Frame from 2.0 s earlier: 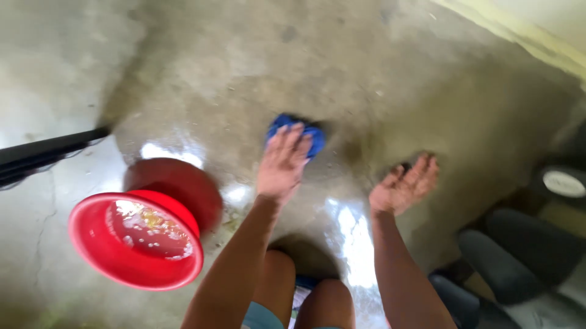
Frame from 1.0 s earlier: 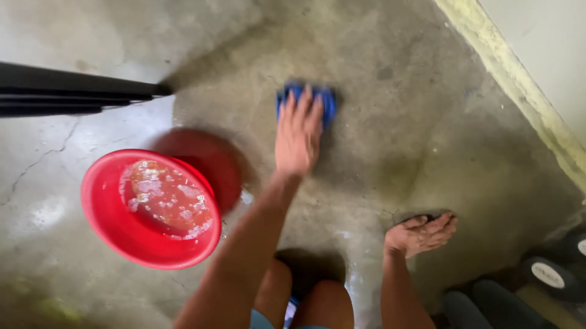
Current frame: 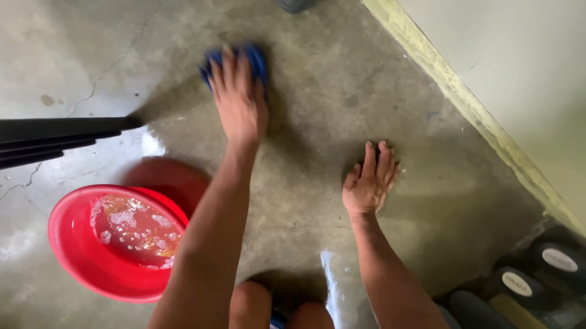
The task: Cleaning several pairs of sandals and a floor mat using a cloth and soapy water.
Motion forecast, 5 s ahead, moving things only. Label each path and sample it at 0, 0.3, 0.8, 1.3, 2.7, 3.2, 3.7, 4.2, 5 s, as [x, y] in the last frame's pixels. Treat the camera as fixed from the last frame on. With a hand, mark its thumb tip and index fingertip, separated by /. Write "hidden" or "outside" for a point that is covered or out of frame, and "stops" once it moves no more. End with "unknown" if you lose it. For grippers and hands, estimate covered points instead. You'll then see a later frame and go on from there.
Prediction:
blue cleaning cloth: [235, 67] [291, 106] [198, 55] [311, 65] [372, 97] [355, 116] [398, 96] [365, 75] [425, 142]
left hand: [265, 86]/[255, 58] [301, 112]/[301, 87] [227, 66]/[204, 41] [328, 88]/[325, 54] [360, 109]/[381, 89] [360, 135]/[370, 113] [408, 115]/[412, 89] [383, 95]/[376, 67] [416, 157]/[440, 144]
right hand: [359, 165]/[371, 144] [358, 163]/[371, 143] [359, 164]/[371, 144] [358, 166]/[370, 145] [361, 166]/[373, 146] [370, 179]/[373, 164] [387, 239]/[406, 224] stops

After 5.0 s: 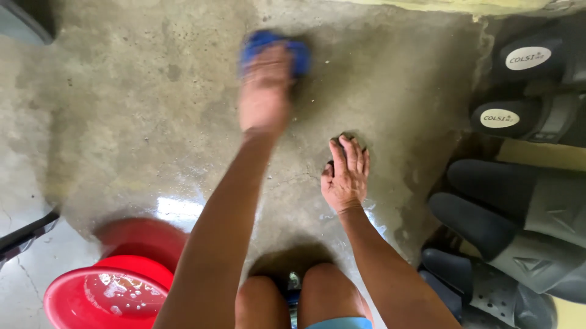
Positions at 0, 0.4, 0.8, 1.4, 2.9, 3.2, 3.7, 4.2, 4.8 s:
blue cleaning cloth: [275, 55] [265, 35] [323, 54] [268, 46] [317, 77] [352, 74] [279, 94] [352, 105] [310, 78]
left hand: [282, 75]/[290, 44] [273, 48]/[270, 19] [293, 52]/[301, 31] [222, 80]/[248, 62] [331, 94]/[328, 59] [351, 93]/[366, 78] [277, 114]/[275, 88] [338, 123]/[352, 107] [306, 109]/[316, 87]

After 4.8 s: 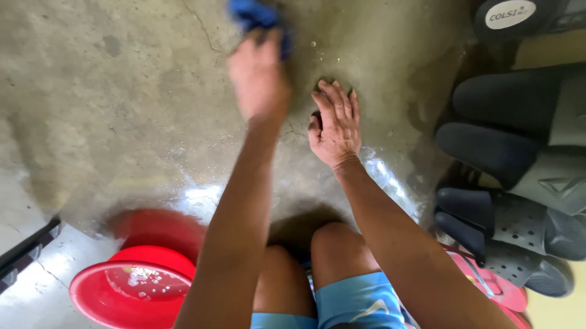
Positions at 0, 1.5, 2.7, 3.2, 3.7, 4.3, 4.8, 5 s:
blue cleaning cloth: [262, 22] [184, 24] [258, 11] [313, 5] [361, 8] [386, 46] [396, 44] [382, 62]
left hand: [267, 63]/[271, 32] [264, 123]/[227, 96] [256, 122]/[231, 97] [257, 120]/[231, 95] [256, 121]/[230, 94] [256, 123]/[231, 94] [433, 58]/[430, 19] outside
right hand: [315, 118]/[314, 93] [219, 72]/[207, 39] [283, 27]/[279, 14] [325, 31]/outside [373, 33]/[386, 3] [386, 90]/[393, 63] [398, 89]/[407, 65] [390, 111]/[397, 88]

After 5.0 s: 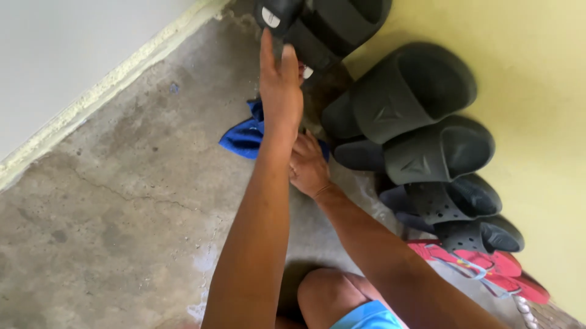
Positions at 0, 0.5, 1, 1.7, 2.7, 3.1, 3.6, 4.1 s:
blue cleaning cloth: [255, 135] [236, 143] [263, 136] [188, 97] [247, 26] [284, 4] [236, 109] [242, 85]
pair of black strapped sandals with white heel labels: [316, 20] [274, 45] [183, 183] [163, 169] [170, 165] stops
left hand: [291, 49]/[269, 30] [256, 56]/[262, 52] [180, 199]/[178, 193] [165, 166]/[162, 176] [181, 158]/[170, 166] [185, 159]/[161, 170] [190, 160]/[175, 167] [191, 162]/[172, 170]
right hand: [286, 163]/[278, 146] [284, 160]/[281, 144] [287, 157]/[275, 143] [208, 125]/[186, 112] [248, 47]/[240, 28] [289, 46]/[273, 9] [274, 116]/[256, 93] [272, 92]/[256, 83]

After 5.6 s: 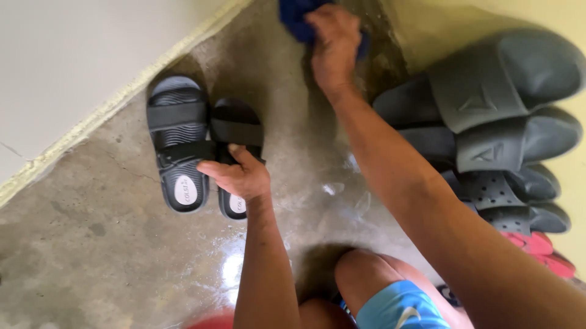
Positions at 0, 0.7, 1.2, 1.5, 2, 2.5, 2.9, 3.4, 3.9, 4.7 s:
blue cleaning cloth: [311, 20] [328, 130] [334, 129] [350, 121] [373, 130] [307, 128] [309, 129] [326, 126] [301, 122] [326, 90]
pair of black strapped sandals with white heel labels: [207, 148] [229, 132] [327, 19] outside outside outside outside outside stops
left hand: [229, 147]/[207, 158] [228, 144]/[235, 148] [336, 64]/[335, 45] outside outside outside [389, 2]/outside [304, 183]/[282, 168] [297, 223]/[284, 220] [296, 221]/[283, 219]
right hand: [320, 47]/[307, 28] [335, 146]/[332, 140] [337, 148]/[335, 141] [333, 148]/[334, 135] [329, 147]/[331, 133] [326, 147]/[330, 128] [328, 145]/[332, 131] [335, 147]/[330, 138] [305, 126]/[307, 114] [330, 79]/[335, 54]

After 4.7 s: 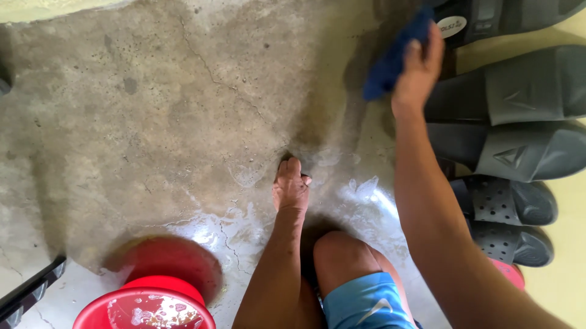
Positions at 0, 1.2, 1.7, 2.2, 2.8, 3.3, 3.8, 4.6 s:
blue cleaning cloth: [396, 57] [381, 134] [312, 153] [318, 169] [259, 189] [240, 149] [165, 178] [232, 202]
left hand: [307, 177]/[298, 168] [278, 200]/[265, 193] [270, 211]/[257, 205] [272, 210]/[260, 205] [226, 221]/[221, 217] [293, 154]/[259, 134] [200, 163]/[169, 157] [251, 203]/[232, 186]
right hand: [405, 45]/[419, 26] [388, 129]/[394, 121] [315, 168]/[308, 152] [322, 186]/[316, 170] [266, 183]/[259, 179] [324, 161]/[332, 135] [324, 158]/[329, 133] [323, 157]/[328, 132]

